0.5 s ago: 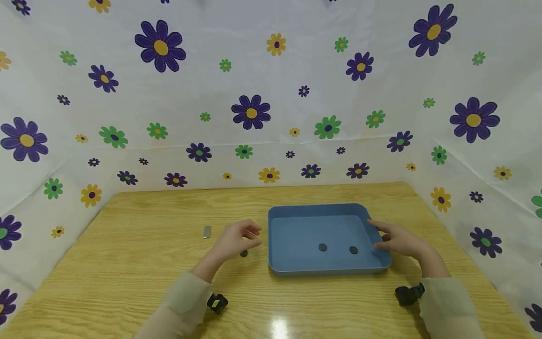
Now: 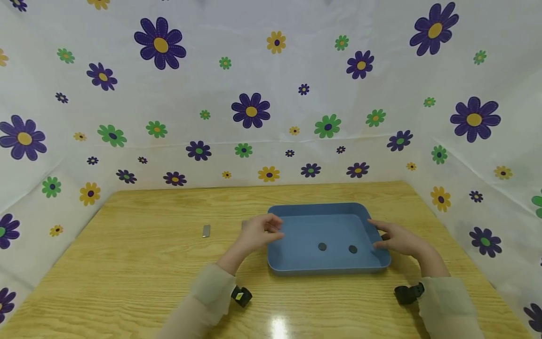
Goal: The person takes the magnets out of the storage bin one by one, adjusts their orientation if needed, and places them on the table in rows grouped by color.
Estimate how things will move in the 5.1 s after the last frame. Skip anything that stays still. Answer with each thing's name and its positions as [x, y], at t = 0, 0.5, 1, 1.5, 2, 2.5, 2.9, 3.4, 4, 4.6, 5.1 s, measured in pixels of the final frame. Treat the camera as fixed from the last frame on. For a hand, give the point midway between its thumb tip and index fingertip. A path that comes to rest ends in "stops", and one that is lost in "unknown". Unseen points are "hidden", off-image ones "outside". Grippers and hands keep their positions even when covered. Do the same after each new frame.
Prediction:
left hand: [285, 228] [302, 227] [314, 229] [321, 231] [322, 237] [321, 243] [322, 245] stops

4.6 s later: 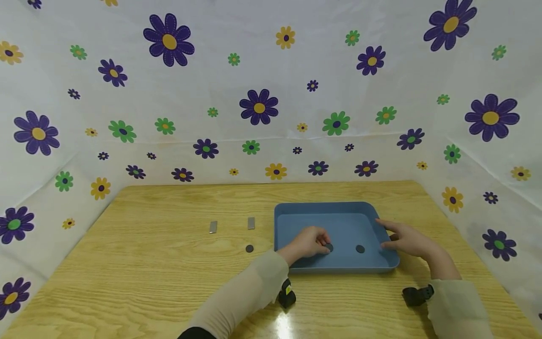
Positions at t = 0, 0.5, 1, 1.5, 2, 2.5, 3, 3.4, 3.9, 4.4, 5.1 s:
dark round magnet: [329, 247] [329, 246] [329, 240] [330, 222] [319, 219] [287, 221] [255, 228] [238, 233] [232, 241] [228, 246] [226, 248]
left hand: [329, 247] [329, 246] [330, 240] [330, 221] [320, 218] [288, 221] [258, 226] [242, 232] [234, 238] [231, 242] [228, 246]

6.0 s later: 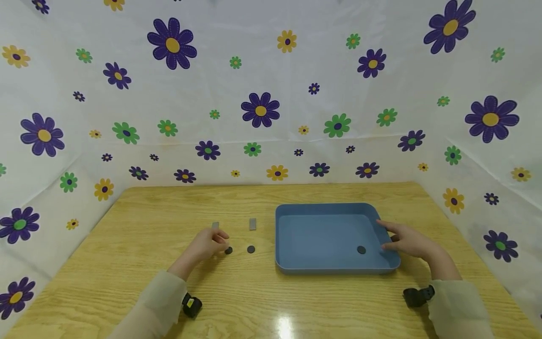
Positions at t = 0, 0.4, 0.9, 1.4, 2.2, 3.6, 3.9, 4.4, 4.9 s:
left hand: [231, 239] [247, 232] [278, 223] [303, 223] [336, 226] [361, 236] [361, 239] [361, 244] [362, 248]

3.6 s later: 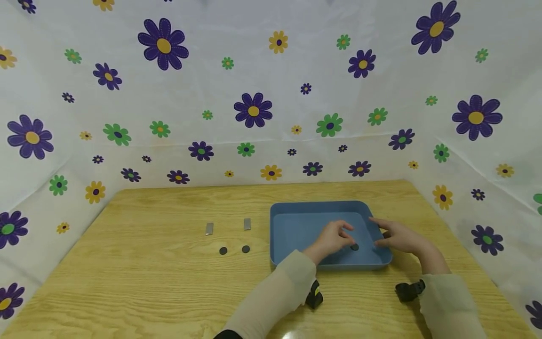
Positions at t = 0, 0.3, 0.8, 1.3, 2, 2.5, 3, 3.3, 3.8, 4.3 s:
dark round magnet: [355, 247] [355, 247] [355, 247] [355, 246] [354, 249] [355, 244] [355, 241] [354, 239] [351, 226] [331, 218]
left hand: [354, 234] [354, 237] [354, 241] [356, 245] [354, 249] [355, 245] [354, 241] [354, 238] [353, 225] [332, 218]

